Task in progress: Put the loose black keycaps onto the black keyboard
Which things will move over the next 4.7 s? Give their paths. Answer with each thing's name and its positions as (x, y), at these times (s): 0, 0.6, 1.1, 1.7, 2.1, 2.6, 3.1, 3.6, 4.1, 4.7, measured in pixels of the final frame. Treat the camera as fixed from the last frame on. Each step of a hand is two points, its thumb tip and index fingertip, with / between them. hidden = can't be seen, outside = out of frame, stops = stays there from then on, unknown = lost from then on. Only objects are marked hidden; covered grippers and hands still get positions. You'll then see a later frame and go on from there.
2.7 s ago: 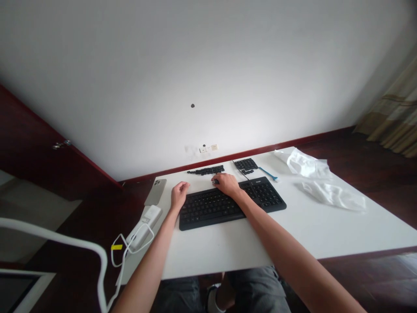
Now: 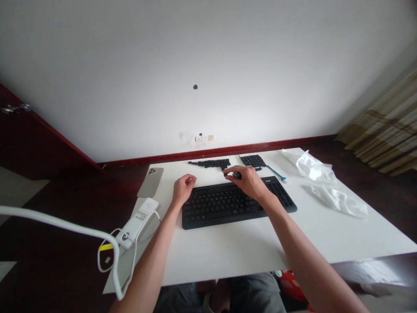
black keycap: (225, 174) (238, 205) (238, 206) hidden hidden hidden hidden hidden hidden hidden
black keycap: hidden (222, 169) (222, 169) (222, 169) (222, 169) (222, 169) (219, 172) (218, 172) (217, 173) (215, 176)
right hand: (228, 176)/(223, 174) (240, 206)/(237, 205) (243, 206)/(236, 207) (249, 210)/(236, 210) (252, 212)/(237, 210) (230, 172)/(225, 169) (224, 173)/(223, 172) (218, 172)/(219, 172) (218, 175)/(217, 173) (218, 179)/(215, 174)

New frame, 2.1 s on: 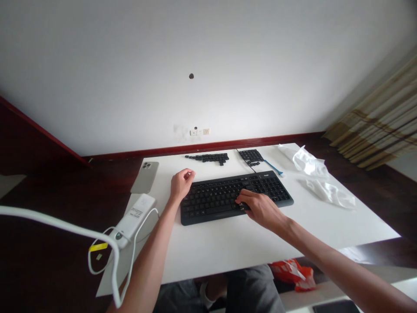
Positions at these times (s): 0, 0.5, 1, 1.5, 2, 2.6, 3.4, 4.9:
black keycap: (222, 163) (222, 163) (218, 166) (217, 166) (216, 167) (215, 171) (234, 188) (242, 200)
right hand: (252, 206)/(237, 204) (229, 166)/(224, 164) (223, 167)/(222, 167) (217, 167)/(218, 167) (217, 169)/(216, 167) (217, 174)/(214, 169) (236, 189)/(235, 188) (255, 203)/(240, 202)

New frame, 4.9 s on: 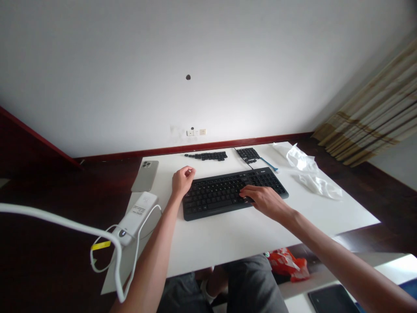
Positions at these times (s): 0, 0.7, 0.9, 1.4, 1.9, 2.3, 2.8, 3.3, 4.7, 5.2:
black keycap: hidden hidden hidden hidden hidden (204, 160) (205, 164) (210, 169) (213, 187) (210, 189)
right hand: (253, 197)/(239, 197) (256, 205)/(239, 196) (252, 200)/(240, 196) (222, 161)/(213, 159) (209, 157)/(203, 157) (209, 161)/(204, 161) (206, 168)/(207, 163) (212, 169)/(211, 171) (216, 189)/(212, 187) (214, 191)/(211, 188)

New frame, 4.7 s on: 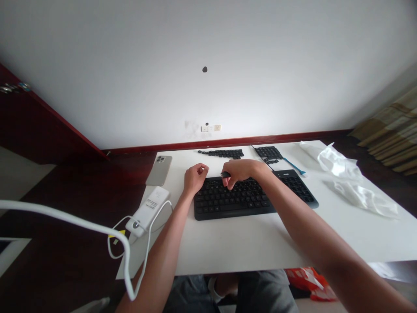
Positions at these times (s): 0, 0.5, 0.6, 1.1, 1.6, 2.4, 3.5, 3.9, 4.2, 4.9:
black keycap: hidden hidden hidden hidden hidden hidden (223, 165) (225, 167) (230, 181) (231, 188)
right hand: (231, 190)/(226, 187) (228, 192)/(225, 189) (227, 193)/(225, 189) (227, 190)/(225, 190) (228, 192)/(224, 190) (226, 190)/(223, 185) (227, 169)/(222, 162) (229, 169)/(225, 168) (234, 184)/(229, 180) (236, 191)/(231, 187)

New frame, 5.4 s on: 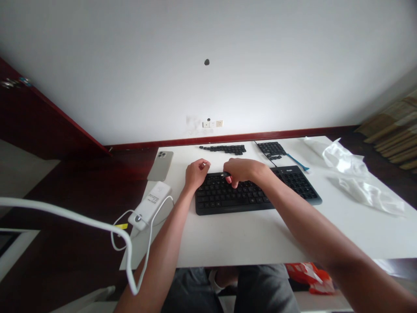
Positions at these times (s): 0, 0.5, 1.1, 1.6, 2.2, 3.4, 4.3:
right hand: (236, 188)/(231, 184) (236, 186)/(232, 183) (235, 186)/(232, 183) (235, 186)/(233, 184) (235, 185)/(233, 184) (234, 187)/(230, 180) (231, 172)/(229, 169)

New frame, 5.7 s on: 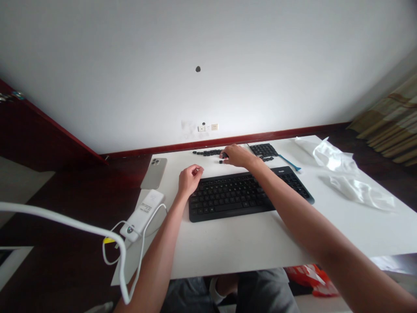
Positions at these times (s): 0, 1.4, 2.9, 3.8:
black keycap: (221, 162) (231, 186) (229, 188) (228, 188)
right hand: (224, 161)/(221, 158) (236, 189)/(232, 187) stops

